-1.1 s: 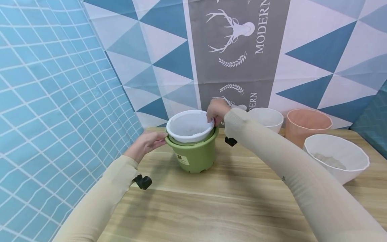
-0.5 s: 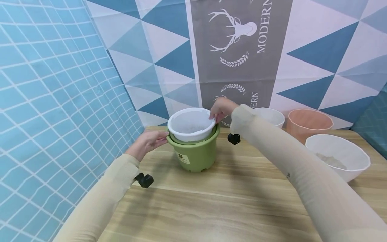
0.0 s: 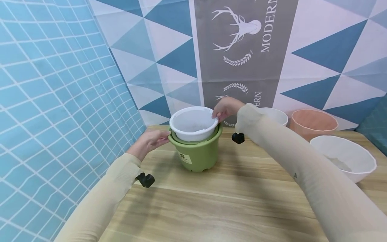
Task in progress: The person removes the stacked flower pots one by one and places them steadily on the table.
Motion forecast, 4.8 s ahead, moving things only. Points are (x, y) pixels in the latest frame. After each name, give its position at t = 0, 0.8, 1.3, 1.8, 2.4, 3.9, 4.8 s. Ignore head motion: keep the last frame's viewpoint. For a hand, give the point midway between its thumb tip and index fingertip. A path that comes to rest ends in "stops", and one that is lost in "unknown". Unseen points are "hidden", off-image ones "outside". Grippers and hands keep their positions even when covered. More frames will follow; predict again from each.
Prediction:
white plastic flower pot with rim: (194, 126) (194, 124) (195, 121) (197, 118) (202, 112) (215, 101) (237, 107)
right hand: (210, 119) (212, 115) (213, 111) (216, 108) (224, 104) (240, 94) (260, 96)

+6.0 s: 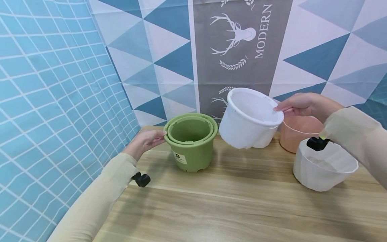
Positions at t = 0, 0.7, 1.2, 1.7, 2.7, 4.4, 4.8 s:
white plastic flower pot with rim: (249, 118) (249, 126) (250, 132) (256, 139) (261, 150) (269, 154) (268, 154)
right hand: (272, 109) (272, 117) (272, 122) (275, 126) (279, 140) (289, 145) (288, 145)

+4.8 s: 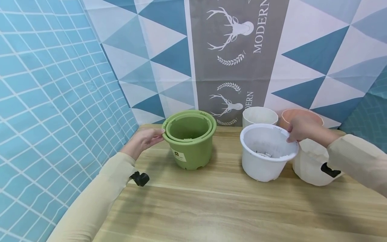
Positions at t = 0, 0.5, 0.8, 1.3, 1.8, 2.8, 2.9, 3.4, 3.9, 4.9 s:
smaller green flower pot: (189, 128) (189, 128) (189, 128) (189, 128) (189, 128) (189, 128) (189, 128) (189, 128) (189, 128) (181, 127)
larger green flower pot: (190, 147) (191, 147) (191, 147) (183, 148) (179, 148) stops
left hand: (161, 132) (161, 131) (160, 131) (153, 132) (147, 132) (146, 131) (146, 130) (144, 131) stops
right hand: (287, 141) (286, 138) (283, 134) (265, 124) (246, 121) (215, 125) (208, 124) (198, 122) (190, 123) (189, 117)

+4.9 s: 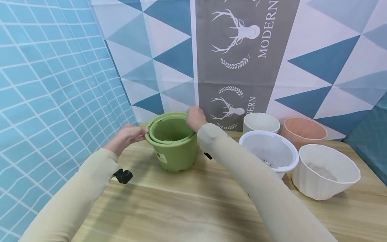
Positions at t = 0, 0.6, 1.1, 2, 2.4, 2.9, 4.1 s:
right hand: (188, 119) (188, 117) (187, 117) (190, 119) (190, 119) (197, 120) (196, 116)

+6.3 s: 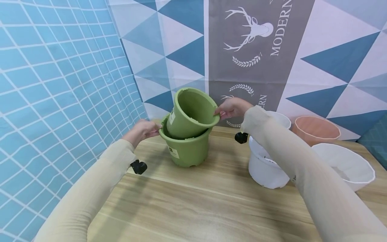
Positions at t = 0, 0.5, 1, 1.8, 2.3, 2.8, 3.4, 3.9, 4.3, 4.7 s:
smaller green flower pot: (193, 114) (194, 112) (193, 113) (193, 111) (193, 112) (195, 110) (198, 108) (201, 105) stops
right hand: (211, 115) (213, 115) (212, 116) (213, 117) (213, 117) (215, 116) (219, 114) (222, 115) stops

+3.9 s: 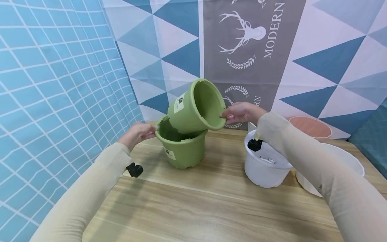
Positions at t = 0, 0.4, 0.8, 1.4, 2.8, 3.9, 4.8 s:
smaller green flower pot: (197, 107) (198, 106) (199, 106) (201, 106) (205, 105) (209, 104) (220, 97)
right hand: (218, 117) (219, 117) (220, 117) (222, 117) (226, 115) (229, 115) (241, 109)

